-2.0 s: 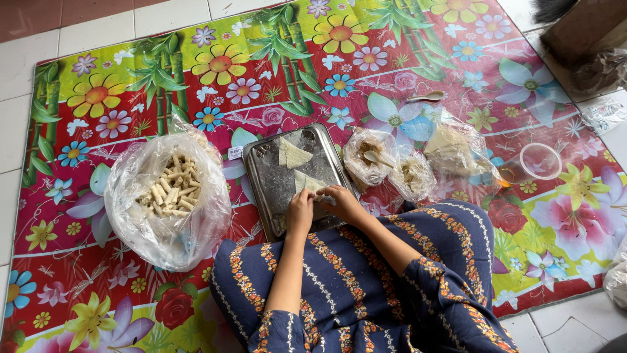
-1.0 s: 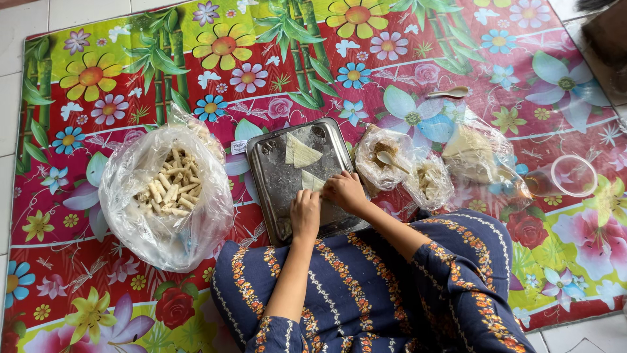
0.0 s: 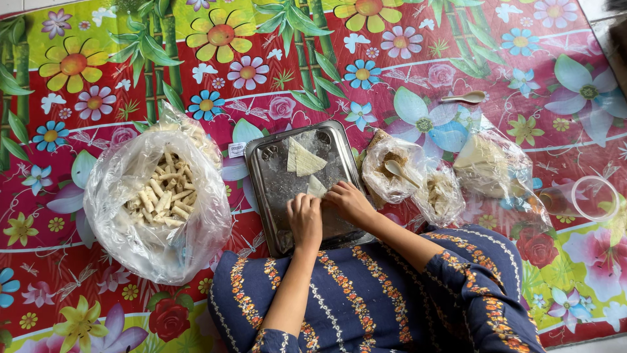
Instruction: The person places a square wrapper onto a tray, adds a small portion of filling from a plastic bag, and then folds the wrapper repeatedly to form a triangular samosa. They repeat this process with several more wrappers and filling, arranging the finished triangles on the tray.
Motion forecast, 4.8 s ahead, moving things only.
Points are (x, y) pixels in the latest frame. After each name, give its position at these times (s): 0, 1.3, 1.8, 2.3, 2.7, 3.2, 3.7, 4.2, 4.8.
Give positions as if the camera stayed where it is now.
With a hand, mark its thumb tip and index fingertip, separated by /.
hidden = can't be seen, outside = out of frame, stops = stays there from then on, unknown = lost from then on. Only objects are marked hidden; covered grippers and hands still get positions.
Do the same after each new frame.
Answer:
pale pastry wrapper: hidden hidden (318, 194) (321, 185) (318, 187) (322, 187) (326, 185) stops
small cream filling spoon: (400, 173) (400, 173) (400, 173) (398, 170) (398, 166) (399, 160) (393, 175) (335, 198) (354, 182)
left hand: (318, 203)/(318, 200) (324, 195)/(322, 180) (213, 191)/(220, 188) (329, 198)/(325, 185) (311, 192)/(301, 185) (310, 194)/(302, 186) (313, 193)/(308, 190) (313, 192)/(310, 188) (323, 188)/(316, 180)
right hand: (327, 206)/(325, 197) (338, 207)/(334, 199) (338, 212)/(334, 204) (407, 180)/(414, 173) (401, 169)/(407, 164) (408, 159)/(403, 155) (405, 187)/(398, 177) (354, 206)/(348, 197) (377, 192)/(370, 184)

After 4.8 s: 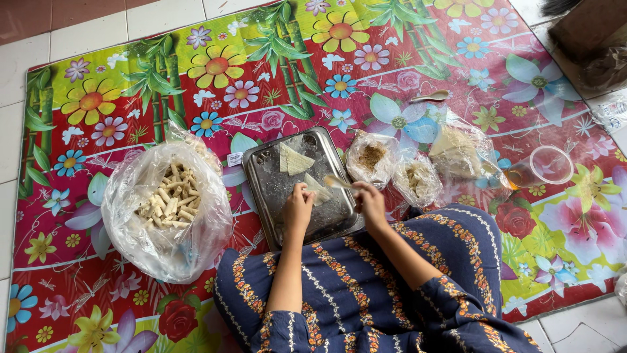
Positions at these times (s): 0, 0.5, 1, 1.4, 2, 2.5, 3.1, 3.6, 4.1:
small cream filling spoon: (338, 183) (379, 168) (345, 190) hidden hidden hidden hidden hidden hidden
left hand: (312, 194)/(305, 188) (310, 199)/(314, 195) (315, 206)/(315, 198) (313, 201)/(312, 198) (313, 205)/(313, 200) (312, 198)/(311, 195) stops
right hand: (362, 192)/(354, 186) (383, 170)/(394, 170) (343, 195)/(346, 185) (328, 203)/(327, 191) (329, 200)/(326, 195) (325, 208)/(319, 195) (316, 196)/(315, 192) stops

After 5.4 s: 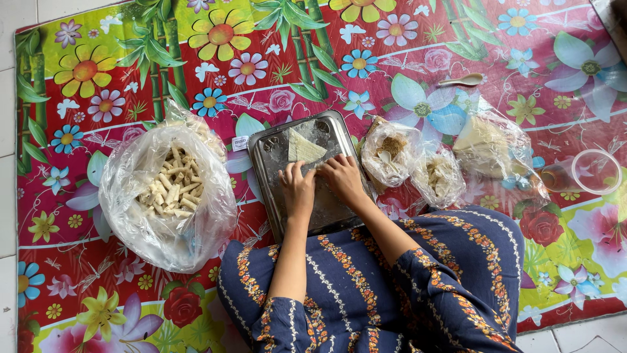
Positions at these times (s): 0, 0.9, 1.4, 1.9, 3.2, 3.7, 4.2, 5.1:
pale pastry wrapper: (308, 148) (308, 148) (304, 148) (305, 149) (338, 202) (332, 204) (332, 201) (331, 198)
small cream filling spoon: hidden hidden (386, 160) (388, 157) (356, 199) (344, 214) (387, 186) (397, 166)
left hand: (313, 178)/(313, 171) (217, 177)/(208, 169) (303, 165)/(298, 157) (303, 162)/(300, 160) (320, 202)/(315, 197) (322, 208)/(315, 190) stops
right hand: (321, 174)/(321, 168) (415, 152)/(411, 147) (382, 172)/(391, 165) (400, 155)/(401, 156) (377, 199)/(367, 192) (364, 214)/(353, 205) (396, 184)/(392, 177) (340, 206)/(344, 197)

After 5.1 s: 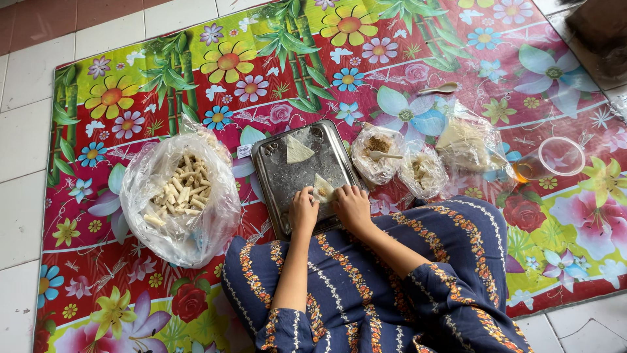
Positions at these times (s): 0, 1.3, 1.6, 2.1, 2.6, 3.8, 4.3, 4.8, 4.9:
pale pastry wrapper: (323, 189) (319, 185) (315, 184) (314, 183) (316, 185) (314, 187) (316, 184) (304, 177) (305, 181)
left hand: (316, 202)/(311, 190) (317, 193)/(315, 189) (317, 195)/(315, 192) (313, 191)/(312, 189) (313, 193)/(313, 183) (312, 192)/(312, 187) (315, 190)/(311, 176) (306, 180)/(308, 176) (303, 179)/(306, 178)
right hand: (334, 203)/(337, 194) (325, 192)/(327, 189) (322, 192)/(322, 189) (319, 188)/(321, 186) (318, 195)/(318, 193) (321, 191)/(320, 186) (320, 182)/(321, 173) (326, 186)/(305, 171) (324, 189)/(302, 174)

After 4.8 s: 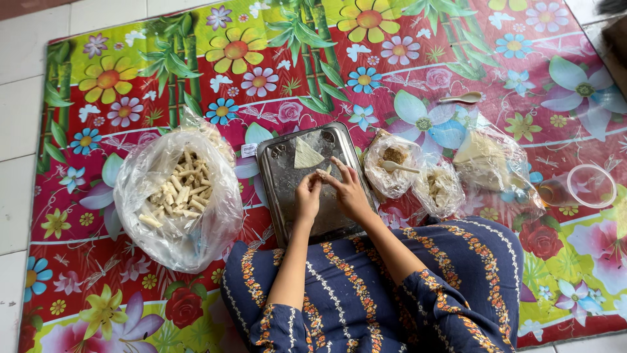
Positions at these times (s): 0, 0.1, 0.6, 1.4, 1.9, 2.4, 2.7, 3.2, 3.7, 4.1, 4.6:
pale pastry wrapper: (318, 176) (319, 181) (307, 175) (240, 170) hidden hidden hidden hidden hidden hidden hidden
pale pastry wrapper: (307, 155) (307, 155) (307, 155) (307, 155) (307, 155) (307, 155) (307, 155) (307, 155) (307, 155) (312, 147) (322, 165)
left hand: (321, 179)/(322, 175) (317, 178)/(320, 177) (300, 182)/(306, 180) (236, 176)/(239, 171) (210, 191)/(203, 184) (252, 192)/(248, 192) (243, 192)/(242, 192) (253, 190)/(249, 195) (234, 173)/(224, 169) (307, 162)/(302, 155) (315, 166)/(315, 162)
right hand: (341, 187)/(320, 172) (339, 191)/(317, 175) (361, 182)/(349, 165) (356, 177)/(346, 166) (359, 175)/(349, 165) (382, 161)/(374, 156) (412, 167)/(415, 158) (409, 162)/(417, 163) (411, 159)/(413, 157) (410, 151)/(410, 148) (415, 149)/(413, 147)

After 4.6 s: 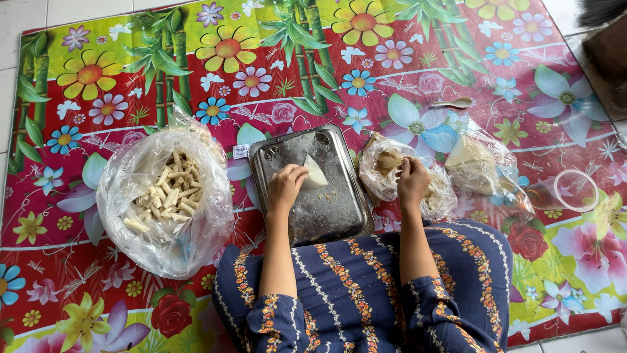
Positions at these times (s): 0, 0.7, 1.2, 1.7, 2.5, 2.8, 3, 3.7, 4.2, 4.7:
pale pastry wrapper: (312, 174) (318, 204) (317, 207) (318, 203) (320, 208) (320, 207) (319, 208) (316, 203) (311, 200) (311, 196)
small cream filling spoon: (394, 168) (397, 169) (361, 188) (329, 213) (399, 167) (390, 170) stops
left hand: (305, 175)/(305, 171) (307, 207)/(303, 197) (305, 208)/(300, 200) (305, 207)/(298, 198) (314, 204)/(314, 201) (313, 209)/(313, 205) (312, 210)/(312, 206) (312, 211)/(311, 206) (308, 201)/(302, 198) (310, 203)/(308, 199)
right hand: (406, 160)/(404, 158) (416, 167)/(410, 166) (383, 187)/(377, 186) (343, 212)/(341, 208) (414, 177)/(411, 175) (392, 184)/(408, 167) (352, 196)/(351, 194) (323, 216)/(320, 206) (316, 202)/(318, 198) (316, 201)/(319, 198)

